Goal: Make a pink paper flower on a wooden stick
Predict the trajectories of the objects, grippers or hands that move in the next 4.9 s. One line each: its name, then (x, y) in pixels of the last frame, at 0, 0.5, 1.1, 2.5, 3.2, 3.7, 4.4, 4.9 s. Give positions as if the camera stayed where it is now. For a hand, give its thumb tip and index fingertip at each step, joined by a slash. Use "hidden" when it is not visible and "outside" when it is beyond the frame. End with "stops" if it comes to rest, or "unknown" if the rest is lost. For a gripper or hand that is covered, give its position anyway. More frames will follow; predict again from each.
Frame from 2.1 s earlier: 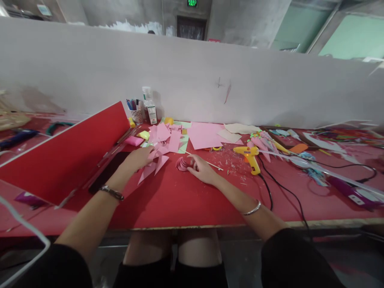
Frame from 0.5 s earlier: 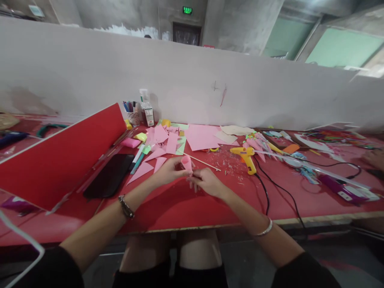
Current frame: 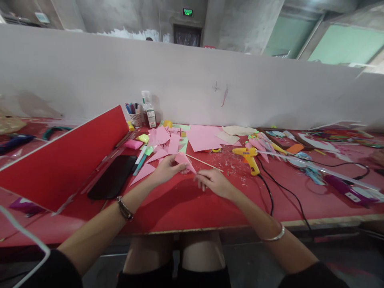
pink paper cone: (185, 162) (177, 160) (171, 161) (173, 166) (173, 166) (173, 166) (173, 167) (173, 170)
yellow hot glue gun: (248, 156) (247, 155) (232, 133) (202, 156) (202, 156) (204, 156) stops
left hand: (188, 162)/(184, 168) (182, 164)/(179, 165) (170, 165)/(170, 163) (172, 164)/(175, 166) (172, 165)/(174, 166) (172, 167)/(172, 169) (172, 171)/(170, 173) (174, 173)/(174, 177)
right hand: (196, 177)/(198, 186) (249, 164)/(254, 164) (223, 147)/(230, 145) (204, 172)/(211, 175) (207, 170)/(210, 171) (209, 169)/(213, 171) (209, 168)/(208, 167) (209, 167)/(207, 165)

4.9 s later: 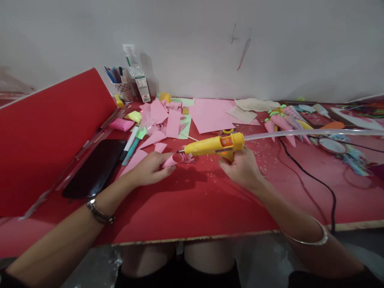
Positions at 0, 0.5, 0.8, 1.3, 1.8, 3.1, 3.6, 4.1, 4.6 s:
yellow hot glue gun: (219, 146) (218, 148) (220, 147) (221, 148) (222, 148) (218, 152) (219, 151) (217, 154) (216, 153)
left hand: (174, 165)/(174, 169) (177, 165)/(176, 165) (176, 162)/(173, 161) (175, 160)/(170, 158) (173, 157)/(171, 157) (172, 158)/(174, 154) (171, 163)/(175, 155) stops
right hand: (221, 157)/(218, 153) (217, 156)/(216, 153) (216, 155)/(217, 150) (211, 156)/(216, 148) (215, 154)/(219, 152) (217, 158)/(218, 155) (218, 156)/(220, 151) (216, 159)/(219, 157) (218, 160)/(218, 156)

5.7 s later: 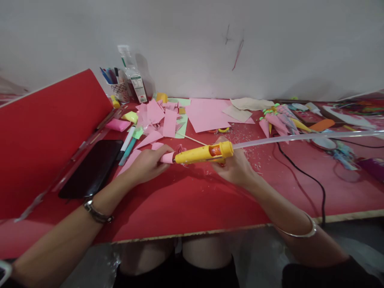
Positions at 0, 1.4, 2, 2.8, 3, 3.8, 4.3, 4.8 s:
pink paper cone: (168, 158) (168, 152) (167, 151) (157, 138) (156, 138) (157, 138) stops
yellow hot glue gun: (209, 153) (267, 141) (268, 139) (268, 143) stops
left hand: (167, 162)/(171, 157) (164, 158)/(169, 149) (164, 157)/(168, 148) (156, 144)/(155, 137) (156, 144)/(155, 136) (157, 144)/(155, 138) (159, 145)/(157, 139) (159, 146)/(157, 142)
right hand: (213, 159)/(213, 156) (263, 148)/(263, 141) (263, 150)/(266, 146) (190, 162)/(173, 149) (184, 160)/(173, 155) (184, 162)/(173, 156) (182, 164)/(177, 159) (183, 160)/(180, 161)

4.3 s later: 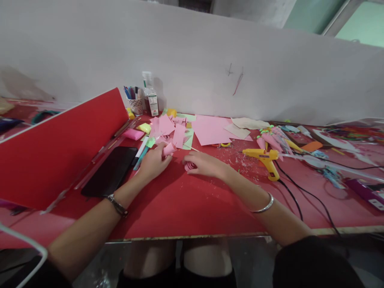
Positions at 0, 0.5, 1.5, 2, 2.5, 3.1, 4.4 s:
pink paper cone: (169, 149) (169, 150) (180, 159) (183, 162) (184, 163) stops
pink spiral paper rose: (190, 166) (191, 166) (200, 157) (197, 157) (198, 158) (196, 160) (197, 162)
left hand: (169, 154)/(168, 149) (169, 155)/(168, 151) (176, 166)/(179, 159) (182, 169)/(186, 166) (182, 170)/(187, 167) (183, 170)/(187, 168) (186, 173)/(189, 168)
right hand: (189, 172)/(184, 168) (190, 169)/(187, 169) (195, 161)/(192, 153) (193, 159)/(191, 154) (196, 157)/(193, 154) (196, 157)/(192, 156) (193, 162)/(191, 157)

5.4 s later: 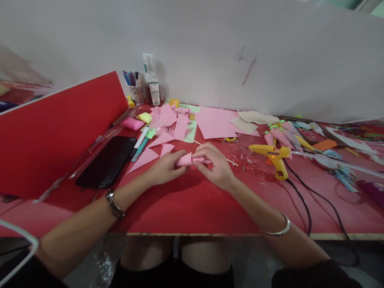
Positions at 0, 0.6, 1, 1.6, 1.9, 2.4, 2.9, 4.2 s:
pink paper cone: (185, 160) (185, 161) (184, 163) (185, 165) (185, 166) (185, 167) (185, 168) hidden
right hand: (195, 161)/(194, 162) (195, 165)/(195, 153) (196, 161)/(190, 155) (192, 162)/(188, 158) (191, 165)/(187, 159) (190, 165)/(189, 162) (190, 167)/(190, 163) (188, 171)/(186, 155)

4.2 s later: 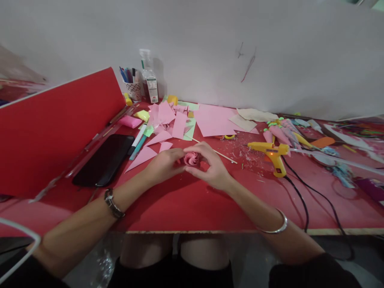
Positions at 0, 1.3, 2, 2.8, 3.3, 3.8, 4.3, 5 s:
pink spiral paper rose: (192, 159) (186, 147) (186, 148) (185, 147) (182, 149) (179, 148) (179, 150) (183, 150)
left hand: (190, 165)/(189, 162) (188, 154)/(185, 153) (186, 153)/(185, 154) (168, 135)/(168, 135) (184, 150)/(185, 143) (180, 150)/(181, 143) (182, 151)/(182, 146) (178, 152)/(187, 143)
right hand: (186, 169)/(185, 153) (187, 162)/(190, 154) (188, 161)/(189, 153) (189, 156)/(189, 158) (187, 164)/(186, 146) (194, 161)/(188, 146) (190, 163)/(186, 151) (188, 161)/(186, 152)

